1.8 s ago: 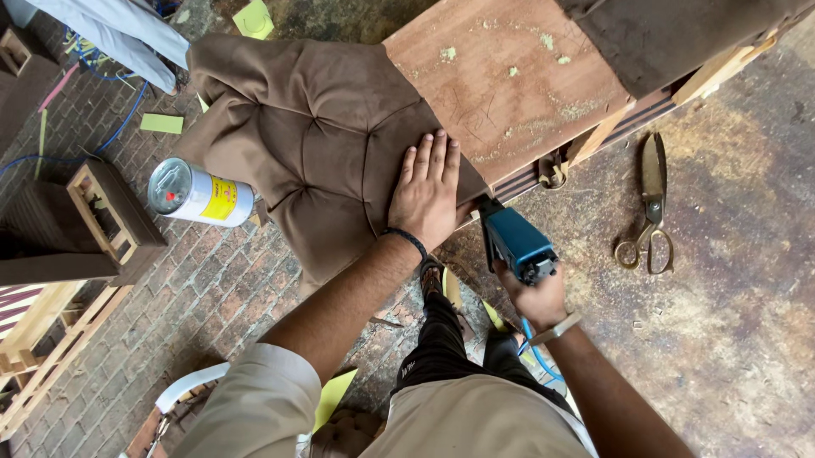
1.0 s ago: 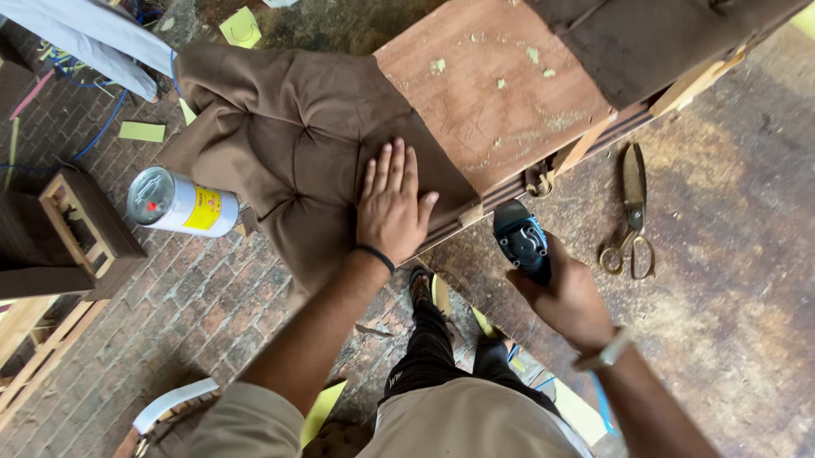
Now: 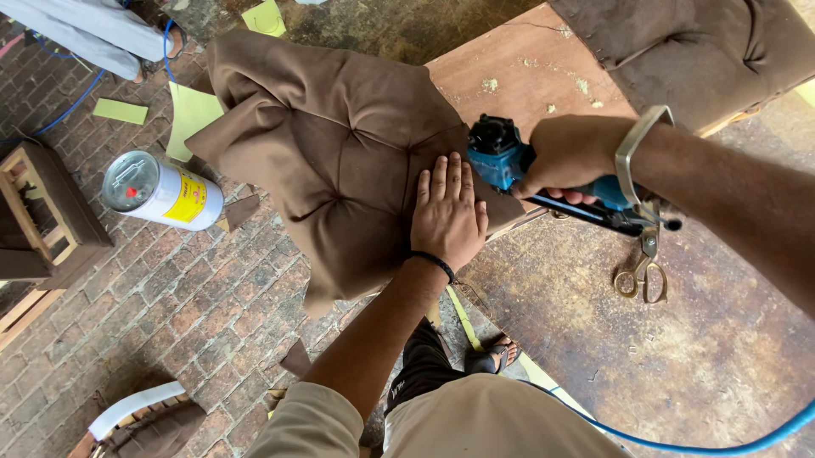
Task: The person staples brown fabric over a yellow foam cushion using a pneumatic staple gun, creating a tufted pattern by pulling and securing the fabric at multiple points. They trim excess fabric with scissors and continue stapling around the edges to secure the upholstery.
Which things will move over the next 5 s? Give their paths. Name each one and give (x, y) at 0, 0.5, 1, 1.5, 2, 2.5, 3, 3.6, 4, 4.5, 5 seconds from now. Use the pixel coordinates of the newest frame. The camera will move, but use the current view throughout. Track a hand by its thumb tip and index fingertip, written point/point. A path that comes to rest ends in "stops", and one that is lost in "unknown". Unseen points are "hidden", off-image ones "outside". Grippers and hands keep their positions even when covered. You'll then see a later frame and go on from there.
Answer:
blue pneumatic staple gun: (528, 168) (567, 200) (580, 297) (487, 307) (496, 301) (484, 323) (452, 313) (467, 316) (476, 296) (482, 293) (485, 293)
left hand: (482, 201)/(462, 161) (481, 203)/(468, 162) (489, 247)/(496, 195) (473, 242)/(494, 206) (458, 238)/(491, 204) (452, 231)/(482, 209) (446, 234)/(477, 213) (440, 228)/(473, 216) stops
right hand: (525, 198)/(555, 201) (547, 228)/(573, 235) (581, 297)/(554, 288) (510, 305)/(508, 326) (515, 292)/(510, 307) (505, 321)/(482, 315) (469, 307)/(449, 303) (487, 312)/(467, 307) (497, 298)/(473, 287) (499, 296)/(479, 289) (503, 297)/(482, 286)

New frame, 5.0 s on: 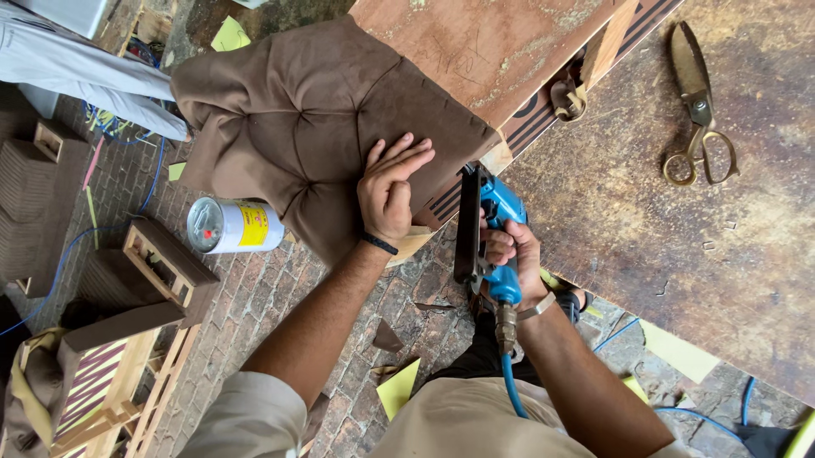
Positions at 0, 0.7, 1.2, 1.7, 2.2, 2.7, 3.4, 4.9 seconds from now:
blue pneumatic staple gun: (489, 226) (498, 228) (628, 205) (675, 176) (647, 166) (430, 146) (436, 158) (336, 83)
brown upholstery fabric: (318, 131) (318, 131) (318, 131) (318, 131) (318, 131) (318, 131) (365, 124) (343, 175)
left hand: (400, 175)/(430, 153) (401, 174)/(429, 150) (449, 183)/(463, 155) (580, 225)/(567, 150) (556, 220)/(539, 168) (361, 165)/(342, 123) (239, 28)/(230, 35) (359, 237)/(371, 212)
right hand: (509, 224)/(484, 220) (519, 221)/(494, 221) (613, 220)/(568, 198) (636, 205)/(596, 182) (629, 190)/(591, 178) (466, 186)/(474, 180) (479, 197)/(500, 172) (390, 239)/(418, 213)

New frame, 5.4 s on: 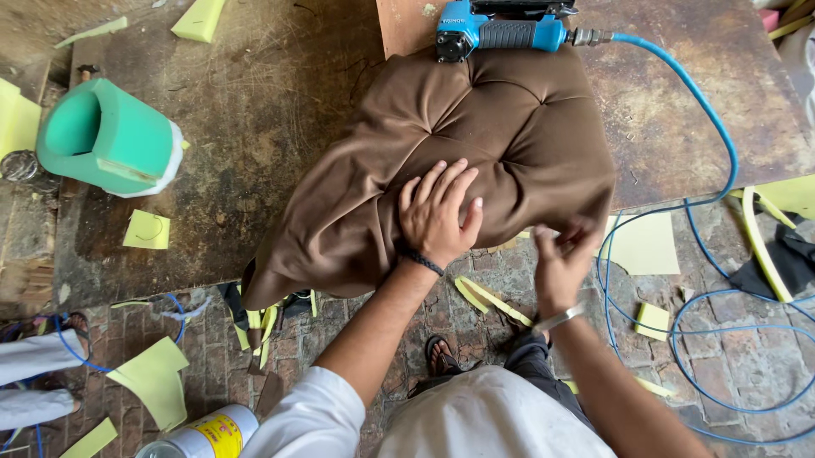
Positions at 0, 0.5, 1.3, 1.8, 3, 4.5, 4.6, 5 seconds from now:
left hand: (476, 197)/(471, 167) (464, 176)/(457, 179) (501, 168)/(520, 157) (517, 202)/(542, 196) (517, 183)/(525, 183) (515, 203)/(536, 127) stops
right hand: (535, 220)/(551, 210) (514, 237)/(520, 220) (518, 224)/(532, 208) (520, 224)/(538, 215) (514, 218)/(525, 202) (506, 205)/(509, 199) stops

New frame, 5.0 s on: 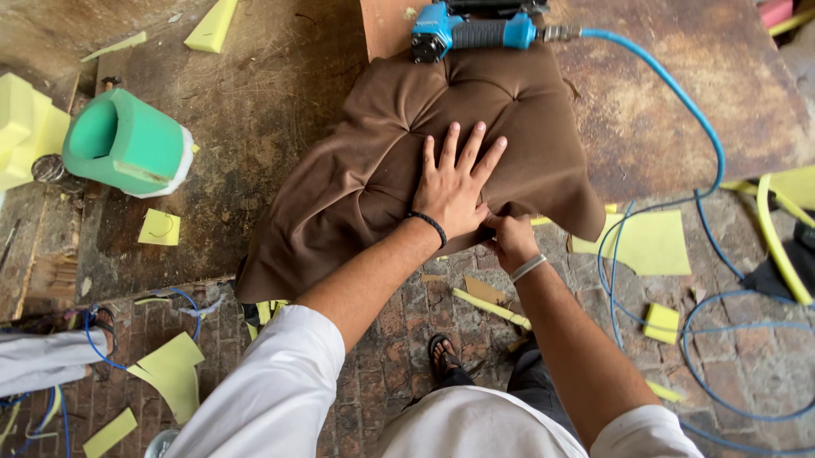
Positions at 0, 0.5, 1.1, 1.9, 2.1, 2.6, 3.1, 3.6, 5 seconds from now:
blue pneumatic staple gun: (471, 31) (471, 31) (409, 35) (558, 253) (568, 250) (573, 238) (550, 239) (553, 240) (632, 198)
brown upholstery fabric: (423, 165) (431, 153) (431, 153) (431, 153) (431, 153) (431, 153) (431, 153) (431, 153) (406, 148)
left hand: (485, 209)/(502, 137) (459, 213)/(468, 145) (453, 210)/(462, 143) (488, 210)/(504, 144) (497, 202)/(521, 138) (501, 201)/(528, 133) (504, 190)/(535, 132) (502, 189)/(533, 134) (550, 182)/(580, 140)
right hand: (486, 214)/(486, 208) (476, 154)/(478, 137) (421, 75)/(424, 9) (561, 259)/(541, 246) (566, 252)/(542, 240) (563, 248)/(535, 236) (551, 241)/(531, 243) (549, 236)/(543, 247) (565, 223)/(580, 215)

